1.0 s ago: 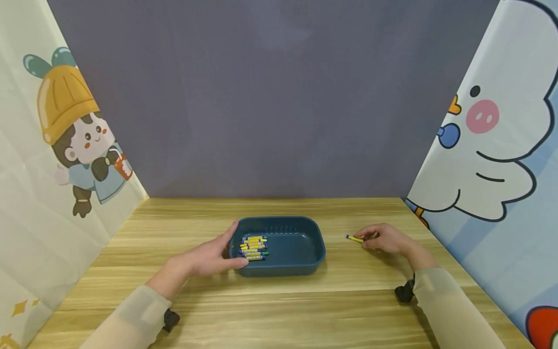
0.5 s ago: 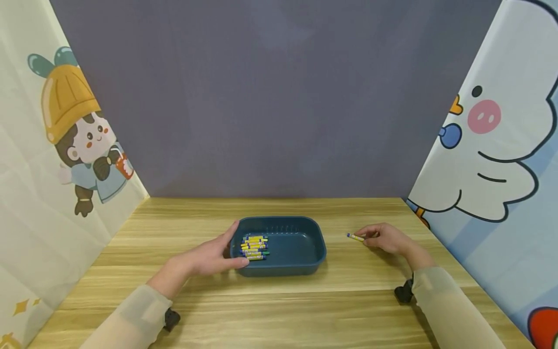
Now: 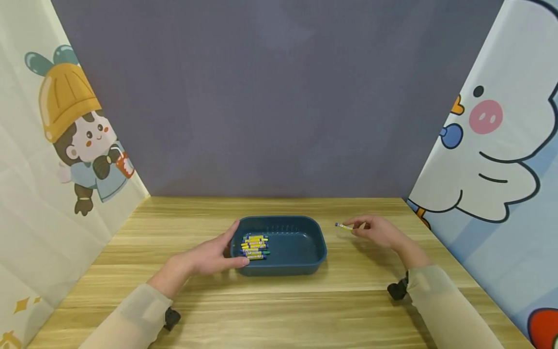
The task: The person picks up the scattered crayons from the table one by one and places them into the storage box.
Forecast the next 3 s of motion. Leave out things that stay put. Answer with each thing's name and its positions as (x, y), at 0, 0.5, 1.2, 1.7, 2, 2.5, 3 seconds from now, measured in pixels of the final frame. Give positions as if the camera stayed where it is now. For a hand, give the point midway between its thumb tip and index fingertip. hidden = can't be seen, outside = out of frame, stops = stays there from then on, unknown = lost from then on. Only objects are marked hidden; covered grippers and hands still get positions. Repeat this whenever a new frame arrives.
blue crayon with yellow wrapper: (344, 227) (316, 220) (271, 231) (261, 238) (266, 243) (271, 247) (272, 246)
right hand: (351, 229) (322, 223) (277, 232) (267, 240) (271, 243) (276, 249) (277, 249)

